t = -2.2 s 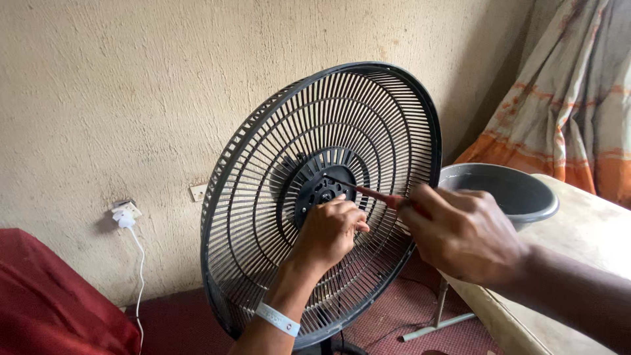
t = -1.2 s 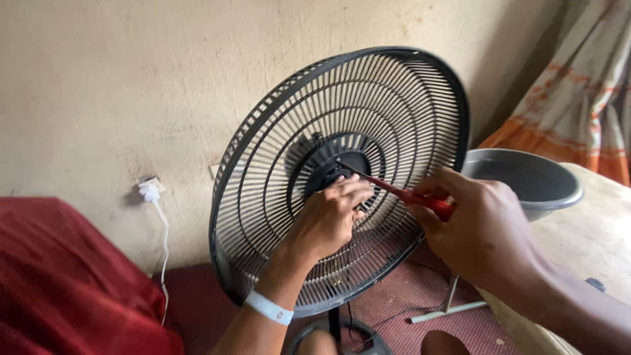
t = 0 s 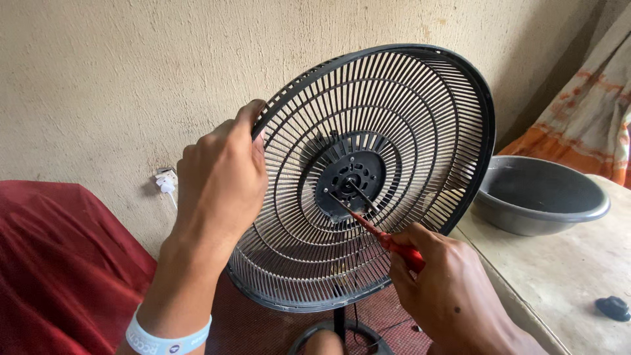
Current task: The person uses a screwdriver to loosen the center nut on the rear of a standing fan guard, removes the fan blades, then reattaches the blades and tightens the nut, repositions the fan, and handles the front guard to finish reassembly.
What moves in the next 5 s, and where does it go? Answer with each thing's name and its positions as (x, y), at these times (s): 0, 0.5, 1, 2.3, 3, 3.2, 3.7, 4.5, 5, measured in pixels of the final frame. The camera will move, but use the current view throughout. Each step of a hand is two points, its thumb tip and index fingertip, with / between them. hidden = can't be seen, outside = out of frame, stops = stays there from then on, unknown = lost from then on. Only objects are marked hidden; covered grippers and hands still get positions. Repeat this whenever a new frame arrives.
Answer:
red-handled screwdriver: (383, 238) (379, 235) (387, 240) (402, 231) (399, 216) (392, 217) (391, 217) (395, 228) (398, 229)
left hand: (260, 138)/(255, 103) (263, 138)/(263, 104) (264, 136)/(265, 101) (276, 129)/(279, 106) (272, 124)/(277, 98) (275, 123)/(280, 99) (283, 119)/(287, 101) (262, 125)/(267, 99) (254, 116)/(260, 93)
right hand: (395, 264)/(394, 245) (393, 268)/(386, 241) (403, 274)/(392, 245) (408, 244)/(408, 237) (405, 231)/(403, 218) (398, 223)/(403, 225) (400, 231)/(397, 217) (399, 245)/(400, 219) (403, 246)/(407, 224)

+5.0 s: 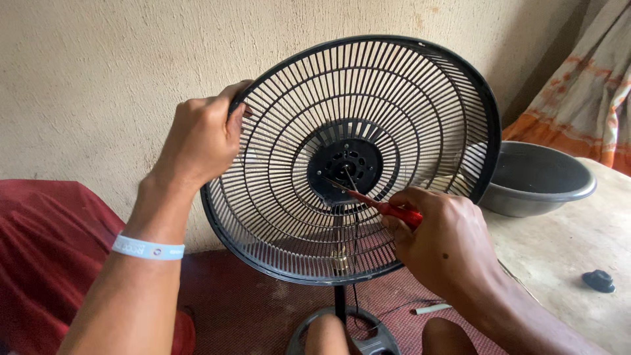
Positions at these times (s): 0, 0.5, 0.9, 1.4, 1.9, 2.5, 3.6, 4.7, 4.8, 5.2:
red-handled screwdriver: (381, 207) (401, 209) (442, 212) (523, 226) outside outside (629, 333) stops
left hand: (244, 107)/(248, 84) (245, 111)/(239, 67) (230, 125)/(223, 70) (399, 177)/(421, 127) outside (629, 353)/outside outside outside outside outside
right hand: (386, 222)/(389, 202) (410, 221)/(413, 197) (459, 223)/(464, 204) (562, 241)/(562, 213) outside outside outside outside outside outside

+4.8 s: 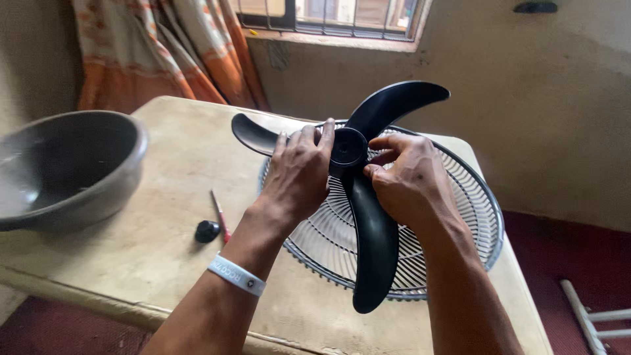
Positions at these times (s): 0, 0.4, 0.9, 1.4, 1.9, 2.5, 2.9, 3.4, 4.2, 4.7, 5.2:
black three-blade fan propeller: (346, 148) (185, 106) outside hidden hidden hidden hidden hidden hidden hidden hidden
left hand: (318, 162)/(327, 118) (190, 143)/(168, 60) outside unknown
right hand: (370, 170)/(369, 148) (259, 120)/(250, 89) (2, 164)/outside outside unknown

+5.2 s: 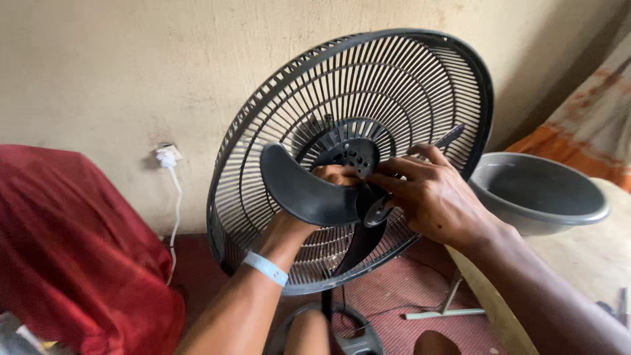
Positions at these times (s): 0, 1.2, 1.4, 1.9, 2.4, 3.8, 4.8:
black three-blade fan propeller: (373, 205) (353, 205) (356, 202) (363, 204) (352, 203) (355, 206) (350, 206)
left hand: (354, 194)/(360, 188) (345, 180)/(352, 171) (337, 198)/(354, 187) (355, 222)/(349, 183) (344, 209)/(341, 174) (348, 210)/(341, 202) (342, 214)/(341, 211)
right hand: (392, 207)/(366, 174) (341, 224)/(363, 184) (351, 222)/(369, 183) (370, 215)/(380, 205) (362, 212)/(356, 194) (363, 219)/(358, 212) (370, 218)/(357, 203)

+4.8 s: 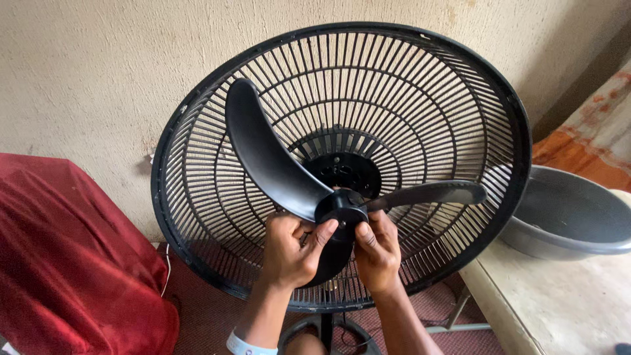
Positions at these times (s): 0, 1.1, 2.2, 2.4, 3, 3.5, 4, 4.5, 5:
black standing fan with rear guard: (341, 179) (338, 173) (342, 162) (345, 166) (339, 169) (340, 172) (350, 178) (367, 186) (374, 194)
black three-blade fan propeller: (342, 213) (343, 205) (351, 197) (350, 199) (359, 196) (362, 195) (371, 203) (385, 215) (400, 225)
left hand: (333, 222)/(332, 218) (276, 189)/(269, 205) (291, 37)/(299, 26) (300, 40)/(306, 33) (292, 44)/(299, 45) (302, 49)/(309, 47) (292, 67)/(302, 104) (341, 122)/(341, 149) (355, 141)/(354, 160)
right hand: (365, 226)/(351, 209) (350, 212)/(355, 183) (358, 209)/(408, 199) (331, 219)/(365, 181) (336, 201)/(372, 176) (338, 197)/(378, 176) (348, 222)/(393, 184) (370, 236)/(409, 199) (373, 243)/(419, 205)

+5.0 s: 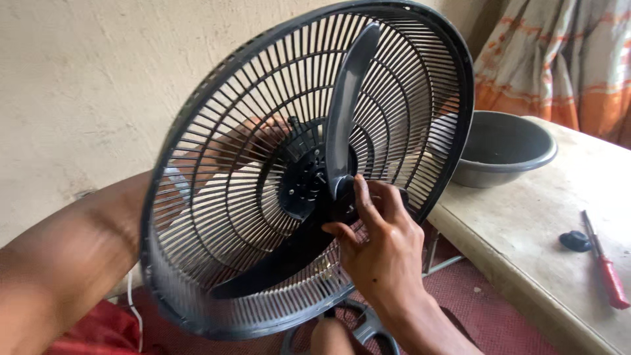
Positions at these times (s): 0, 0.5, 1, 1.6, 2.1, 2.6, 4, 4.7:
black standing fan with rear guard: (315, 177) (313, 183) (305, 186) (283, 178) stops
black three-blade fan propeller: (345, 200) (338, 201) (333, 211) (324, 204) (299, 188) stops
black plastic blade nut: (576, 241) (576, 241) (576, 241) (576, 241) (576, 241) (576, 241) (543, 253) (570, 185)
left hand: (287, 131)/(293, 149) (296, 129)/(299, 142) (302, 130)/(303, 140) (201, 80)/(230, 85) outside/(184, 18) outside (539, 249)/(544, 222) (521, 211)/(542, 160)
right hand: (325, 224)/(357, 177) (331, 228)/(343, 180) (311, 228)/(353, 187) (298, 217)/(352, 173) (292, 155)/(329, 126) (325, 85)/(375, 50) (547, 255)/(555, 261) (551, 193)/(552, 173)

